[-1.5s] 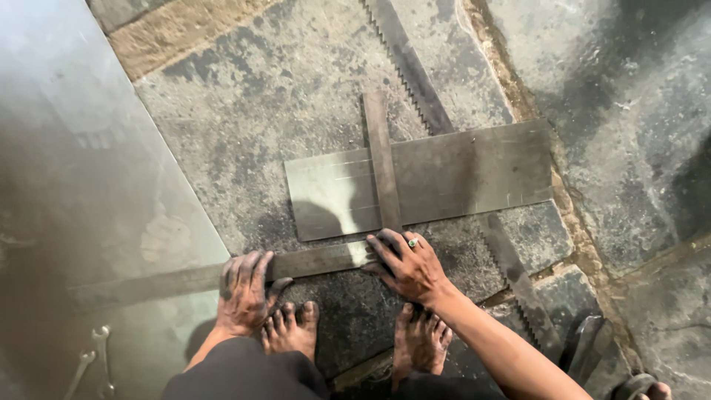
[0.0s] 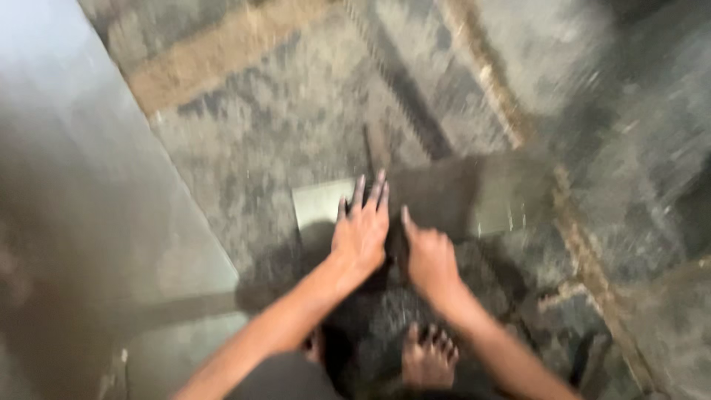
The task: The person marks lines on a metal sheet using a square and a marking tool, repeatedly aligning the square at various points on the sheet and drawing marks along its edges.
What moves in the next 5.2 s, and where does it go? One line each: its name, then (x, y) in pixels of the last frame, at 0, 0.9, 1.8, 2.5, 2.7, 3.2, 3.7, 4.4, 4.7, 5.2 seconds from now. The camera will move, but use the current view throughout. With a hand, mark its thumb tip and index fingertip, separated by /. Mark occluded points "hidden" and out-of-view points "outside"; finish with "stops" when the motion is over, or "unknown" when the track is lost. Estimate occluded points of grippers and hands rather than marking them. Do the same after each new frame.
L-shaped steel square: (278, 298) (364, 376) (332, 265) (342, 239) (347, 233) (341, 215) (331, 244) (281, 321) (293, 295) (294, 304)
rectangular metal sheet: (424, 202) (433, 218) (281, 263) (275, 258) stops
thin yellow marking scriber: hidden hidden (473, 234) (432, 267) (430, 262) (390, 226) hidden hidden hidden hidden
left hand: (383, 251)/(382, 187) (305, 310)/(296, 288) (345, 230)/(332, 205) (351, 229)/(345, 203) (352, 227)/(346, 201) (349, 227)/(345, 202) (348, 236)/(343, 210) (297, 306)/(273, 272) (291, 299)/(269, 275) (290, 301)/(269, 277)
right hand: (412, 245)/(404, 205) (553, 222)/(564, 219) (480, 228)/(470, 219) (429, 269)/(432, 253) (426, 265)/(427, 253) (398, 227)/(395, 215) (403, 291)/(401, 270) (372, 284)/(368, 254) stops

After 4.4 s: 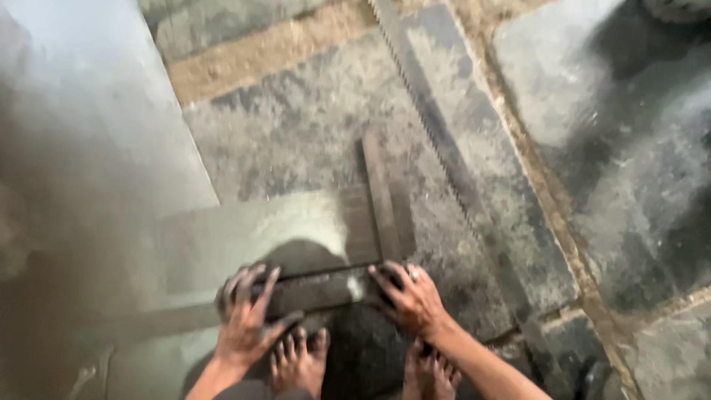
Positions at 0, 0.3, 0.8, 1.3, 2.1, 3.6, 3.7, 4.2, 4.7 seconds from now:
L-shaped steel square: (306, 293) (315, 276) (315, 284) (307, 296) (385, 295) (111, 320) (97, 305) (129, 335) (129, 335)
rectangular metal sheet: (287, 236) (287, 236) (287, 236) (287, 236) (287, 236) (287, 236) (287, 236) (305, 242) (321, 223)
thin yellow marking scriber: hidden hidden hidden hidden (437, 267) hidden hidden (550, 239) (550, 239)
left hand: (297, 312)/(280, 274) (290, 308)/(273, 280) (288, 311)/(272, 283) (385, 262)/(385, 203) (350, 276)/(342, 241) (172, 305)/(137, 311) (183, 287)/(147, 286) (170, 238)/(181, 234) (237, 247)/(245, 234)
right hand: (373, 300)/(373, 268) (370, 297)/(372, 266) (369, 299)/(372, 268) (411, 250)/(414, 227) (428, 276)/(429, 273) (512, 230)/(550, 221) (499, 233)/(538, 215) (411, 295)/(430, 248) (424, 353)/(429, 329)

